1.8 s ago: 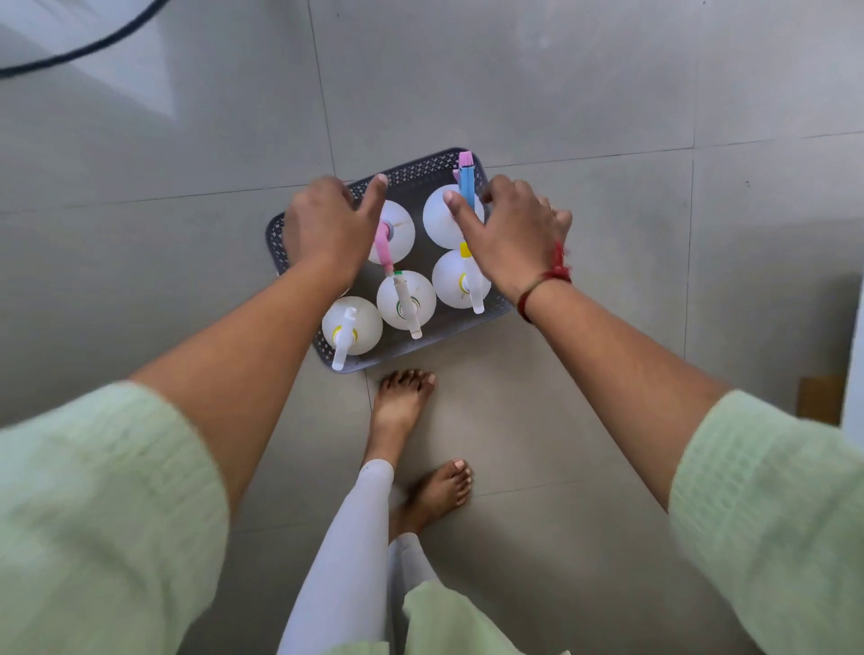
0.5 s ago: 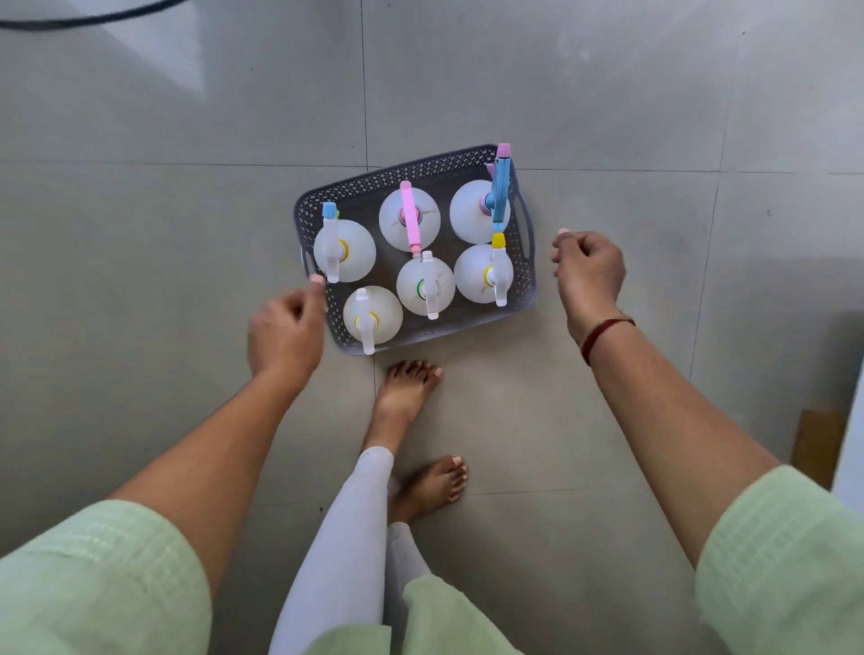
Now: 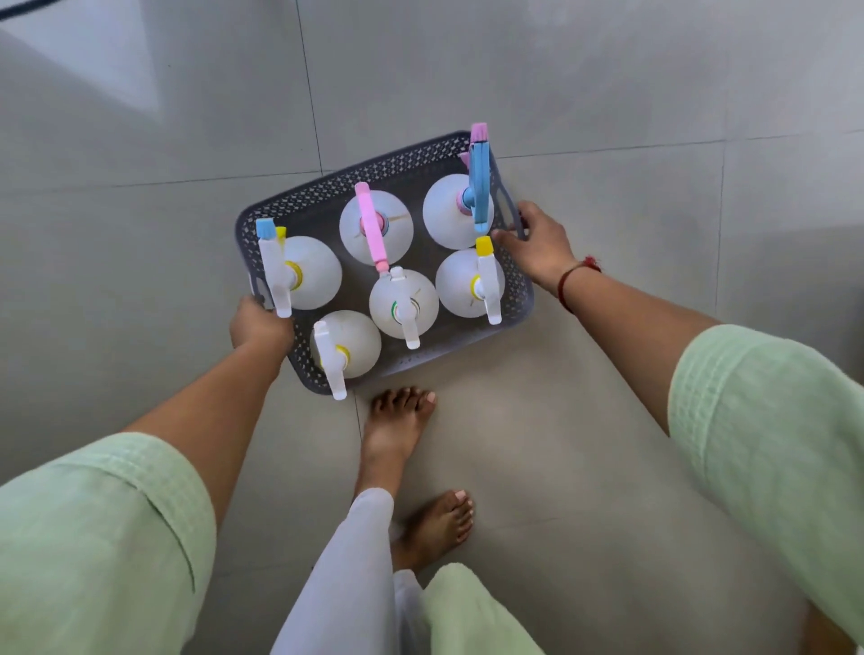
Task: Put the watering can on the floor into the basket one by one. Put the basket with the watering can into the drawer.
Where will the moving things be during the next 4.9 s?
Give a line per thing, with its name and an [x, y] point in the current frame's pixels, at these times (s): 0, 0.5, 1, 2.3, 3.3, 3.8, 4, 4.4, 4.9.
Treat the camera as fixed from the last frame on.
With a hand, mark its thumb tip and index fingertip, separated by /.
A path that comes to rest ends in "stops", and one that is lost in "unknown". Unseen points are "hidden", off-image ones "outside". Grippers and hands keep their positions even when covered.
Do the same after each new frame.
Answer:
gray basket of spray bottles: [385, 265] [397, 303] [604, 463] hidden outside outside outside outside outside
right hand: [498, 230]/[509, 216] [557, 281]/[545, 275] outside unknown

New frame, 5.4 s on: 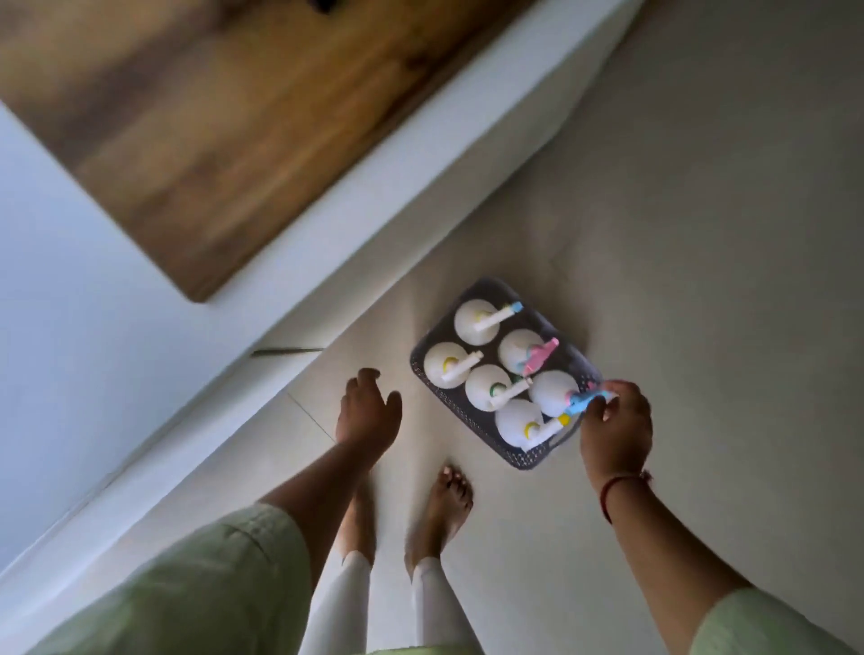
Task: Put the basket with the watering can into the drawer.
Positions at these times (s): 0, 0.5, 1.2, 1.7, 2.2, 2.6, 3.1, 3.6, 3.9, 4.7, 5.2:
white drawer: [155, 479] [155, 479] [155, 479] [227, 433] [244, 416] [263, 462] [221, 561] [149, 649] outside stops
left hand: [393, 394]/[374, 374] [213, 502]/[211, 495] outside outside outside outside outside outside outside [457, 385]/[445, 350] [431, 327]/[416, 312]
right hand: [603, 400]/[606, 385] [372, 414]/[367, 394] [197, 461]/[201, 443] [237, 425]/[256, 376] [316, 426]/[321, 387] [403, 406]/[375, 422] [309, 477]/[336, 486] [339, 490]/[365, 476] [356, 493]/[390, 451] [612, 485]/[643, 488] [565, 423]/[581, 428]

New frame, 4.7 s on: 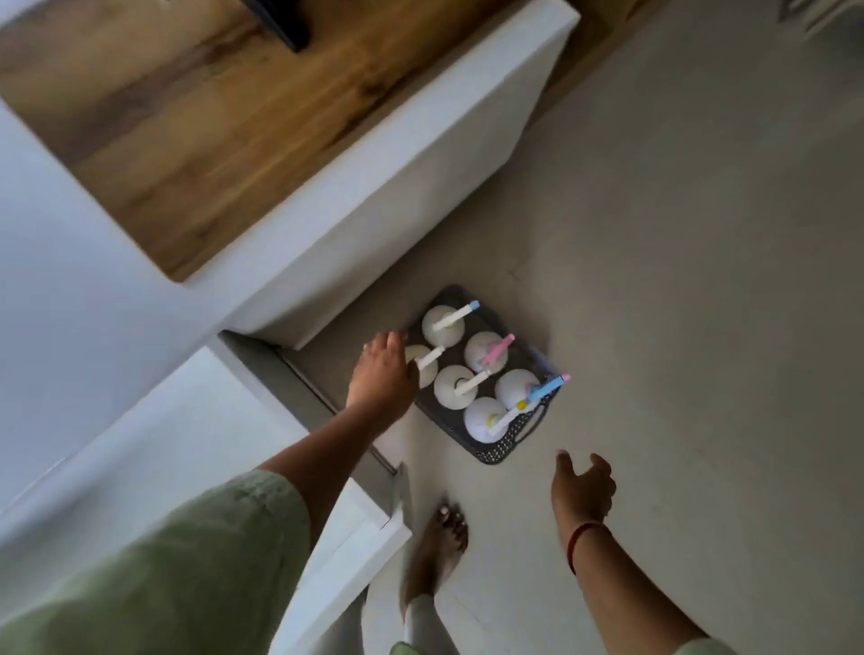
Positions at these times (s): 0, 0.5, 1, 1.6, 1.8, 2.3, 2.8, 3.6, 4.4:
gray basket of spray bottles: [473, 374] [473, 374] [478, 374] [516, 357] [496, 357] [139, 563] outside outside [58, 599]
left hand: [412, 362]/[402, 333] [399, 329]/[385, 316] [411, 338]/[406, 331] [389, 330]/[384, 326] [338, 353]/[339, 349] [8, 646]/[38, 589] outside outside outside/[67, 639]
right hand: [560, 455]/[590, 459] [527, 416]/[543, 422] [542, 423]/[541, 418] [634, 391]/[631, 385] [655, 358]/[648, 357] [457, 392]/[459, 371] [166, 551]/[167, 532] [195, 512]/[199, 501] [246, 465]/[249, 457]

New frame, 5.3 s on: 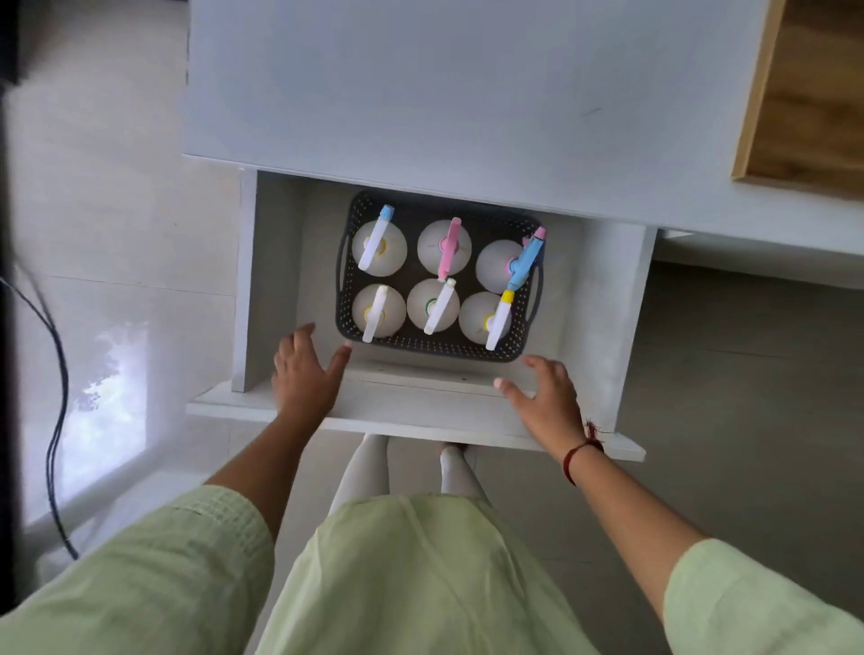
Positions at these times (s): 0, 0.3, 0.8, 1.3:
white drawer: [432, 324] [430, 326] [435, 305] [437, 254]
left hand: [349, 344]/[313, 329] [398, 439]/[374, 356] [396, 404]/[377, 308] [400, 305]/[384, 200]
right hand: [499, 381]/[521, 361] [464, 445]/[480, 394] [485, 416]/[486, 364] [511, 324]/[501, 241]

